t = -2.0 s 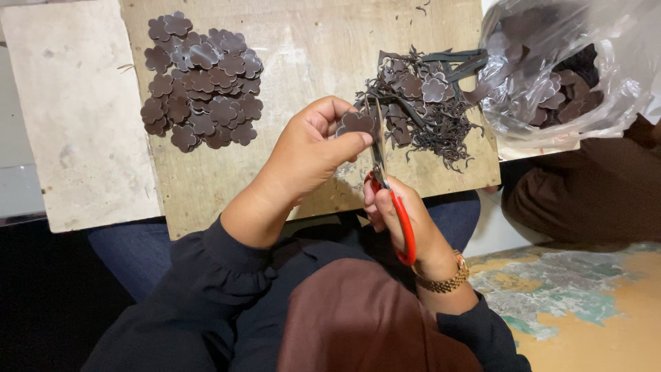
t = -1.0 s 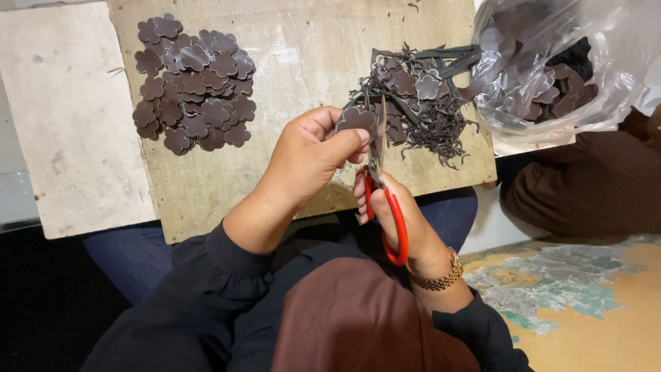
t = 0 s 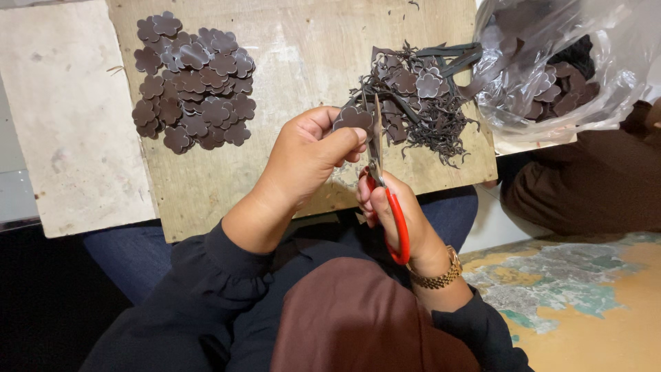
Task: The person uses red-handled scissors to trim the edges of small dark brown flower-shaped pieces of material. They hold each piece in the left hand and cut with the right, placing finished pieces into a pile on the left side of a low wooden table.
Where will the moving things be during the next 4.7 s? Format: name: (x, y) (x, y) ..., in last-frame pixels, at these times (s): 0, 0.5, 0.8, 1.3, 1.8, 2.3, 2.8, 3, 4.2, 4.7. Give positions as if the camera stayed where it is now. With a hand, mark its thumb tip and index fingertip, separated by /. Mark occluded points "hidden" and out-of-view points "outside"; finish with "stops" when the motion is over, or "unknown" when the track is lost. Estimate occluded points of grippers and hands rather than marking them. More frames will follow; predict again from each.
dark brown flower-shaped piece: (353, 122) (352, 119) (351, 117) (350, 116) (351, 120) (349, 121) (351, 123) (351, 123) (355, 132) (365, 133)
left hand: (357, 133)/(359, 132) (356, 129)/(357, 129) (357, 129)/(356, 130) (355, 129)/(354, 126) (354, 134)/(351, 127) (351, 135)/(348, 124) (352, 138)/(349, 126) (353, 138)/(348, 127) (355, 134)/(354, 126) (361, 132)/(362, 130)
right hand: (379, 193)/(364, 202) (378, 190)/(371, 204) (378, 191)/(370, 204) (376, 193)/(365, 204) (375, 194)/(367, 207) (370, 196)/(361, 206) (373, 196)/(364, 205) (371, 194)/(364, 205) (380, 197)/(354, 190) (391, 194)/(356, 165)

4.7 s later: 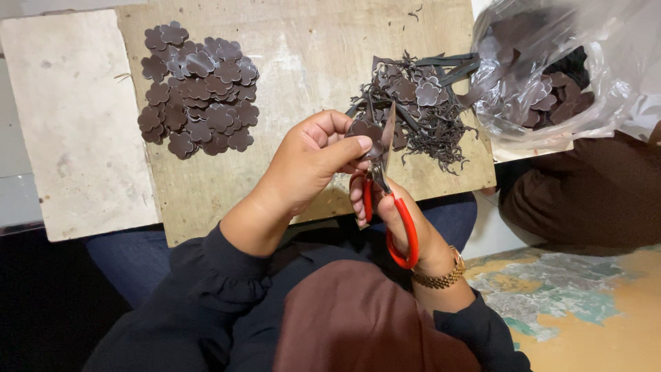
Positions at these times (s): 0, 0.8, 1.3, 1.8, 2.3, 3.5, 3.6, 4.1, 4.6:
dark brown flower-shaped piece: (366, 139) (366, 145) (367, 144) (364, 143) (357, 142) (335, 128) (334, 129) (344, 137) (343, 142)
left hand: (362, 139)/(362, 136) (363, 141)/(363, 135) (366, 141)/(363, 135) (362, 139)/(360, 131) (356, 134)/(358, 130) (342, 129)/(344, 124) (338, 128)/(341, 125) (350, 145)/(342, 126) (349, 149)/(342, 133)
right hand: (391, 200)/(356, 171) (384, 200)/(353, 182) (382, 189)/(359, 193) (380, 193)/(365, 200) (377, 195)/(368, 208) (370, 190)/(364, 206) (370, 188)/(363, 205) (369, 198)/(353, 204) (368, 205)/(358, 208)

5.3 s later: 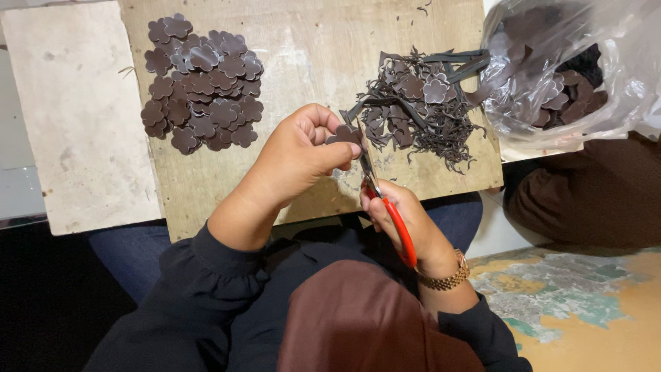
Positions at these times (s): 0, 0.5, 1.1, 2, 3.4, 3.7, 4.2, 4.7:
dark brown flower-shaped piece: (345, 139) (347, 142) (344, 144) (347, 149) (363, 151) (370, 153) (368, 149) (367, 147)
left hand: (352, 147)/(344, 135) (354, 150)/(346, 135) (350, 148)/(344, 132) (351, 153)/(343, 139) (363, 152)/(360, 148) (367, 152)/(364, 150) (368, 148)/(364, 144) (365, 146)/(362, 146)
right hand: (369, 200)/(365, 210) (369, 206)/(363, 208) (369, 205)/(363, 212) (371, 208)/(359, 208) (388, 204)/(354, 183) (394, 202)/(354, 183) (384, 201)/(357, 180) (379, 189)/(364, 196)

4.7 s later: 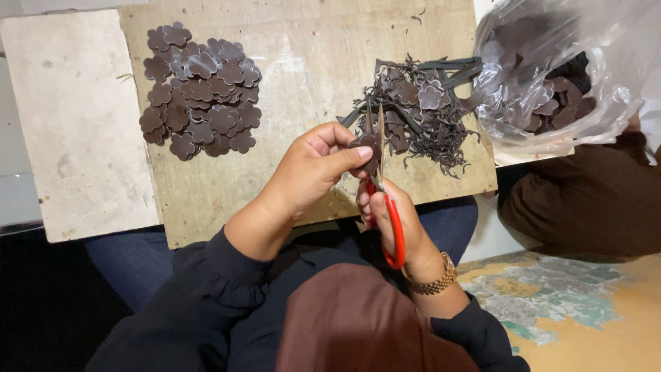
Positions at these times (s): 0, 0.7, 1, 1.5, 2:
dark brown flower-shaped piece: (364, 152) (355, 151) (351, 151) (345, 155) (346, 155)
left hand: (362, 151)/(359, 151) (353, 145)/(357, 143) (351, 145)/(353, 144) stops
right hand: (377, 193)/(361, 200) (376, 197)/(369, 213) (374, 196)/(366, 210) (373, 207)/(360, 214) (372, 203)/(359, 215)

